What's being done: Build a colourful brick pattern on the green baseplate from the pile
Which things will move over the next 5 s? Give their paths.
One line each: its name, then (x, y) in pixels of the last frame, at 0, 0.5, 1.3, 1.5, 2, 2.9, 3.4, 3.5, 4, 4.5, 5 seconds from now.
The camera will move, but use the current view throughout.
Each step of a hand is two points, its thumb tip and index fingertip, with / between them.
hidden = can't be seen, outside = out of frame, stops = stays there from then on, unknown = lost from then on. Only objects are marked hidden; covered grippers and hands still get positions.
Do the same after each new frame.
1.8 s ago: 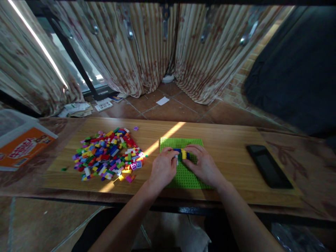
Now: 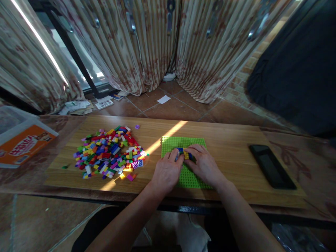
left hand: (181, 166)/(183, 157) (183, 167)/(185, 156) (182, 164)/(184, 156) (182, 163)/(184, 157) (178, 159)/(182, 149) (171, 155)/(174, 149) (177, 158)/(182, 153) (178, 159)/(182, 152) (184, 158)/(183, 159) (180, 153)/(181, 157) (178, 158)/(182, 156)
right hand: (186, 159)/(182, 152) (188, 155)/(187, 149) (188, 153)/(185, 156) (188, 154)/(185, 156) (199, 144)/(197, 145) (187, 164)/(186, 158) (188, 154)/(187, 157) (189, 153)/(188, 157) (186, 156)/(184, 153) stops

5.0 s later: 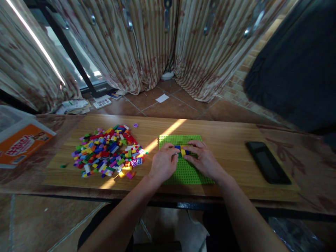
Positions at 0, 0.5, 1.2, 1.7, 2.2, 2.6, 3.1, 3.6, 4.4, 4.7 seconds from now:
left hand: (176, 155)/(181, 153) (175, 152)/(175, 144) (175, 153)/(175, 144) (178, 153)/(175, 144) (179, 153)/(176, 145) (179, 153)/(177, 144) (181, 152)/(175, 142) (180, 151)/(176, 143) (179, 147)/(177, 142) (161, 138)/(162, 134)
right hand: (185, 156)/(181, 149) (184, 156)/(181, 149) (184, 155)/(182, 149) (185, 156)/(182, 150) (185, 156)/(182, 150) (184, 156)/(180, 152) (190, 152)/(185, 152) (189, 153)/(182, 154) (196, 148)/(188, 146) (195, 149)/(187, 148)

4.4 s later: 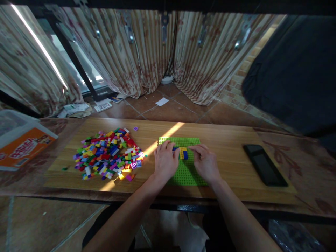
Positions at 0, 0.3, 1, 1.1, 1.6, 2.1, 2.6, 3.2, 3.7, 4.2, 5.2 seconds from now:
long white brick: hidden hidden hidden hidden hidden hidden (125, 137) (180, 154) (184, 159) stops
left hand: (177, 150)/(175, 145) (160, 141)/(161, 137) (104, 154)/(109, 151) (102, 154)/(106, 151) (91, 144)/(94, 141) (116, 143)/(124, 138) (125, 142)/(127, 143) (179, 152)/(181, 150) (169, 153)/(172, 146) (170, 156)/(171, 149) (174, 157)/(170, 148)
right hand: (194, 151)/(186, 149) (193, 151)/(186, 150) (186, 154)/(181, 154) (185, 154)/(182, 153) (184, 157)/(179, 155) (180, 158)/(175, 156) (182, 156)/(176, 155) (188, 154)/(187, 150) (187, 161)/(184, 162) (185, 161)/(181, 160) (188, 159)/(188, 159)

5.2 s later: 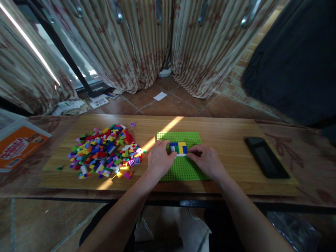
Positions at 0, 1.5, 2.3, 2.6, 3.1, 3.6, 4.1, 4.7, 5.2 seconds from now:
long red brick: hidden (129, 139) (129, 139) (129, 139) (126, 136) (149, 136) (180, 155) stops
left hand: (174, 152)/(169, 143) (164, 142)/(163, 138) (167, 147)/(167, 143) (163, 145)/(164, 141) (128, 137)/(125, 134) (146, 139)/(150, 136) (178, 156)/(182, 158) (168, 152)/(170, 149) (176, 155)/(170, 147)
right hand: (188, 154)/(188, 154) (197, 139)/(196, 143) (185, 151)/(185, 152) (185, 151)/(185, 152) (187, 146)/(186, 148) (190, 142)/(188, 146) (184, 158)/(181, 156) (186, 157)/(184, 158) (184, 156)/(184, 158)

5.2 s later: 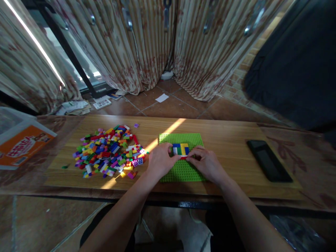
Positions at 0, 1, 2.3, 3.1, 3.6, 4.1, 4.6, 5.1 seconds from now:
left hand: (179, 156)/(173, 148) (178, 155)/(172, 146) (170, 152)/(174, 143) (179, 162)/(180, 152) (177, 158)/(176, 149) (123, 139)/(129, 137) (128, 138)/(128, 137) (122, 143)/(128, 137)
right hand: (187, 158)/(187, 159) (189, 156)/(191, 158) (185, 165)/(182, 145) (183, 164)/(179, 146) (186, 163)/(181, 146) (185, 152)/(184, 146) (182, 153)/(180, 150) (182, 152)/(180, 151)

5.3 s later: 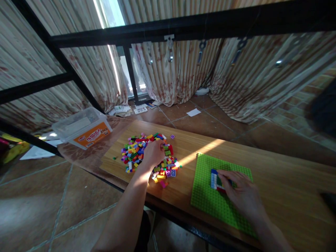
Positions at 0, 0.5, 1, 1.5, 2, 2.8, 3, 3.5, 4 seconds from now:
left hand: (160, 149)/(165, 145) (161, 154)/(165, 151) (160, 152)/(165, 152) (144, 141)/(144, 134) (150, 139)/(152, 135) (152, 138)/(156, 129) (156, 140)/(162, 134) (157, 145)/(161, 144) (198, 162)/(201, 159)

